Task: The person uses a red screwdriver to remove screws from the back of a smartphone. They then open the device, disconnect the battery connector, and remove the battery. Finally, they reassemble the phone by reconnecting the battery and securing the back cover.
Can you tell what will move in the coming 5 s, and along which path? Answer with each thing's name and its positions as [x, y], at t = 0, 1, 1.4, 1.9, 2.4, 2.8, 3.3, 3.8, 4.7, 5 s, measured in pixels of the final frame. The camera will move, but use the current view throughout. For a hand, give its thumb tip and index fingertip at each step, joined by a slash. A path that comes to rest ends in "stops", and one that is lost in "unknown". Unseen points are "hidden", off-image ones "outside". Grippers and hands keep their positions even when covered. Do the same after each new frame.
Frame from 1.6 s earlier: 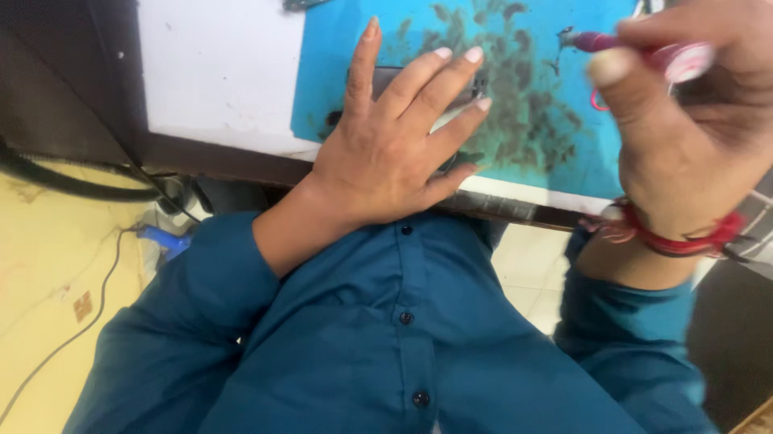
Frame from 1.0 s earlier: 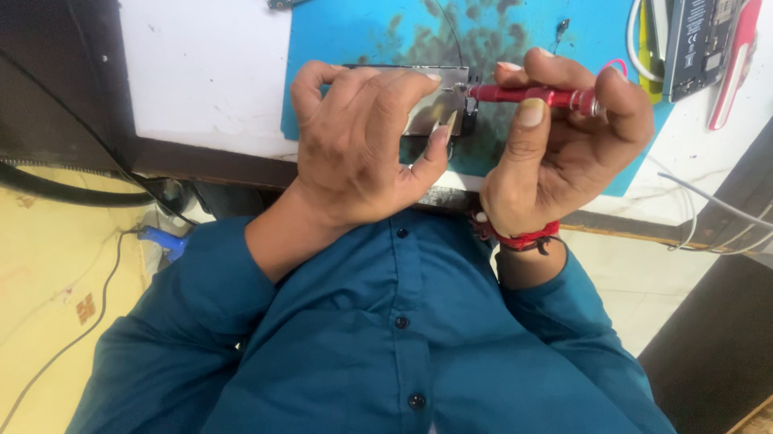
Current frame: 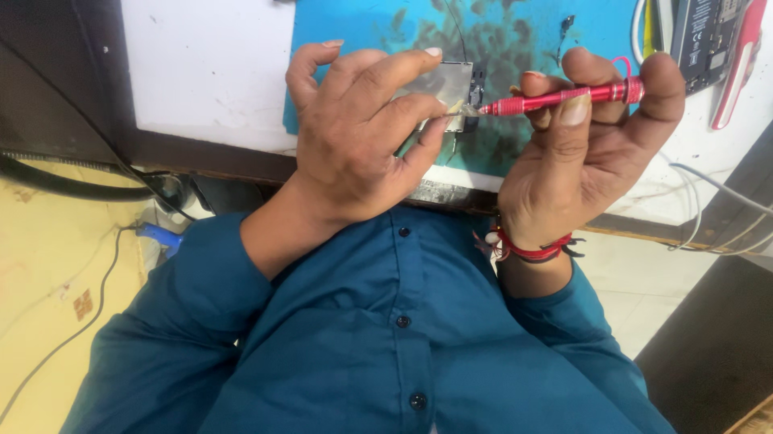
red precision screwdriver: [556, 99] [548, 112] [548, 114] [536, 126] [558, 137] [547, 127] [529, 129] [529, 134] [602, 118] [491, 116]
left hand: [430, 120]/[435, 113] [427, 123]/[433, 113] [428, 121]/[433, 111] [427, 124]/[431, 115] [452, 140]/[442, 110] [451, 139]/[443, 114] [447, 140]/[446, 112] [448, 137]/[448, 108] [452, 139]/[452, 111] [408, 157]/[407, 142]
right hand: [580, 103]/[654, 70] [567, 117]/[646, 95] [563, 122]/[642, 100] [545, 137]/[627, 118] [560, 146]/[644, 145] [545, 139]/[616, 129] [528, 138]/[590, 134] [508, 113]/[544, 95] [593, 106]/[609, 115] [476, 140]/[494, 88]

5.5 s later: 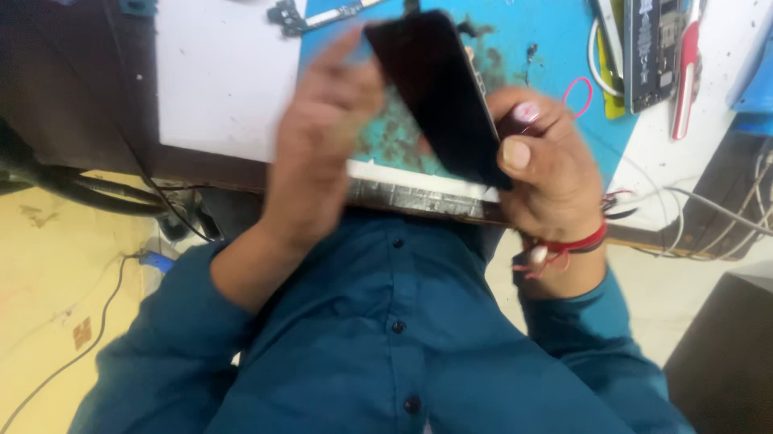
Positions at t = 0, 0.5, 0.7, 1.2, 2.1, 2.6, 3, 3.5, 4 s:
red precision screwdriver: [519, 118] [513, 170] [507, 170] [496, 172] [537, 114] [651, 91] [681, 77] [484, 152] [485, 186]
phone screen assembly: [437, 99] [407, 81] [406, 85] [400, 97] [360, 126] [357, 117] [290, 81] [296, 74] [407, 187]
open phone body with battery: [652, 48] [652, 48] [652, 48] [652, 48] [652, 48] [655, 33] [642, 40] [446, 120] [447, 113]
left hand: [352, 118]/[358, 66] [419, 106]/[429, 105] [420, 118]/[425, 113] [412, 123]/[418, 118] [370, 115]/[397, 87] [367, 112]/[390, 90] [284, 82]/[310, 45] [320, 99]/[309, 38] [392, 201]/[399, 186]
right hand: [502, 152]/[466, 130] [462, 166]/[464, 144] [457, 165]/[461, 150] [449, 171]/[454, 161] [511, 85]/[530, 72] [606, 86]/[643, 58] [600, 88]/[668, 61] [432, 170]/[484, 130] [443, 202]/[443, 168]

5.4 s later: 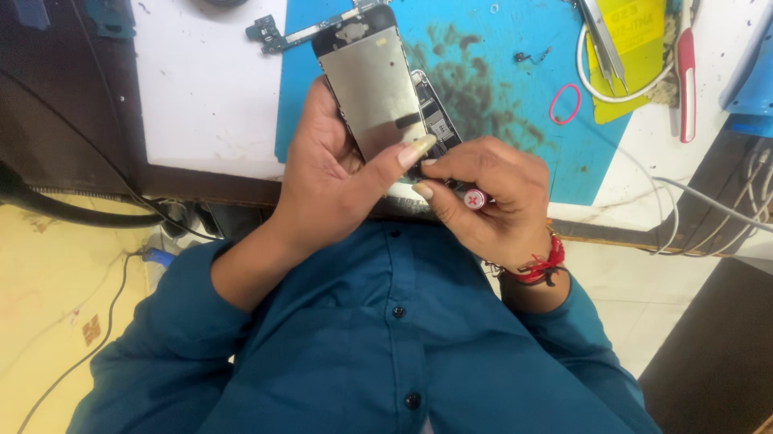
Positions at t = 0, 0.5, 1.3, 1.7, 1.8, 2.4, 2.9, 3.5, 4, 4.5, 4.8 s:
red precision screwdriver: [472, 198] [485, 179] [516, 147] [482, 162] [474, 162] [464, 160] [462, 165] [467, 156] stops
phone screen assembly: [372, 96] [394, 111] [371, 42] [375, 49] [376, 51] [383, 59] [384, 61] [383, 57] [387, 63] stops
left hand: [408, 154]/[380, 89] [417, 191]/[396, 84] [407, 71]/[364, 15] [407, 77]/[359, 29] [408, 78]/[358, 29] [411, 84]/[350, 21] [412, 85]/[352, 23] [411, 83]/[349, 18] [414, 84]/[364, 34] [416, 83]/[361, 28] [414, 85]/[365, 36]
right hand: [425, 187]/[437, 167] [432, 177]/[454, 143] [505, 134]/[507, 123] [450, 135]/[467, 137] [446, 137]/[462, 135] [438, 135]/[451, 133] [434, 139]/[448, 136] [437, 131]/[451, 129] stops

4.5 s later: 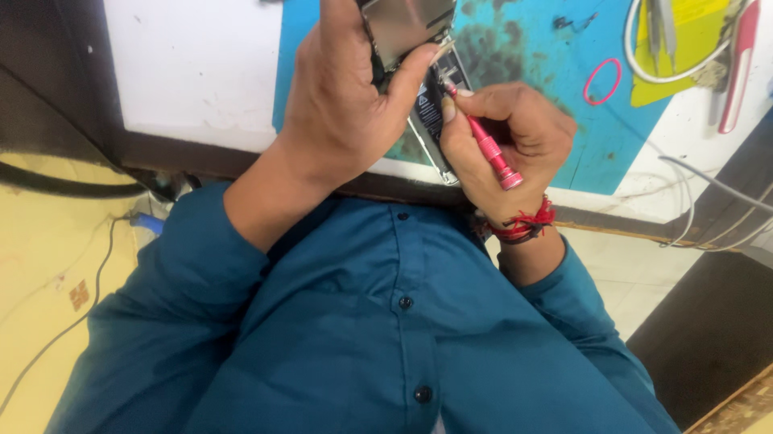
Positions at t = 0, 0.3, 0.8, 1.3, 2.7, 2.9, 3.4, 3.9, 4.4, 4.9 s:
red precision screwdriver: [481, 136] [483, 137] [529, 131] [502, 132] [523, 136] [593, 174] [448, 142] [465, 141] [475, 143] [514, 64]
left hand: [434, 48]/outside [432, 50]/outside [429, 59]/outside [429, 55]/outside [425, 55]/outside [425, 55]/outside [424, 58]/outside stops
right hand: [452, 104]/[469, 104] [455, 105]/[471, 105] [502, 101]/[519, 104] [471, 103]/[489, 107] [504, 101]/[513, 106] [566, 114]/[556, 109] [435, 127]/[437, 65] [448, 117]/[446, 77] [454, 115]/[457, 71] [458, 66]/[483, 55]

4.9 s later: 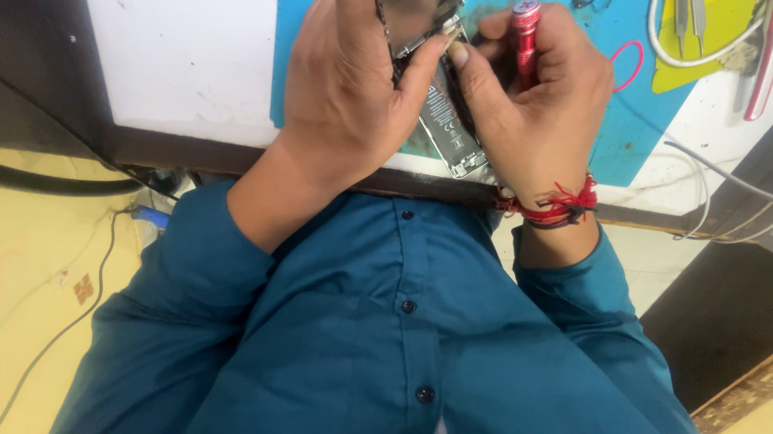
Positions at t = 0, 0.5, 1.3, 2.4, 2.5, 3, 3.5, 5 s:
red precision screwdriver: [527, 48] [526, 45] [525, 41] [516, 46] [515, 46] [557, 71] [447, 128] [508, 134]
phone screen assembly: [417, 18] [419, 18] [421, 17] [424, 17] [424, 19] [430, 8] [428, 12] [419, 8]
left hand: [427, 47]/outside [426, 49]/outside [425, 50]/outside [426, 53]/outside [426, 54]/outside [435, 48]/outside [434, 63]/outside [431, 48]/outside
right hand: [466, 51]/[493, 38] [469, 43]/[495, 34] [468, 48]/[494, 31] [469, 47]/[493, 35] [469, 48]/[495, 33] [529, 64]/[518, 54] [457, 141]/[454, 96] [485, 110]/[496, 106]

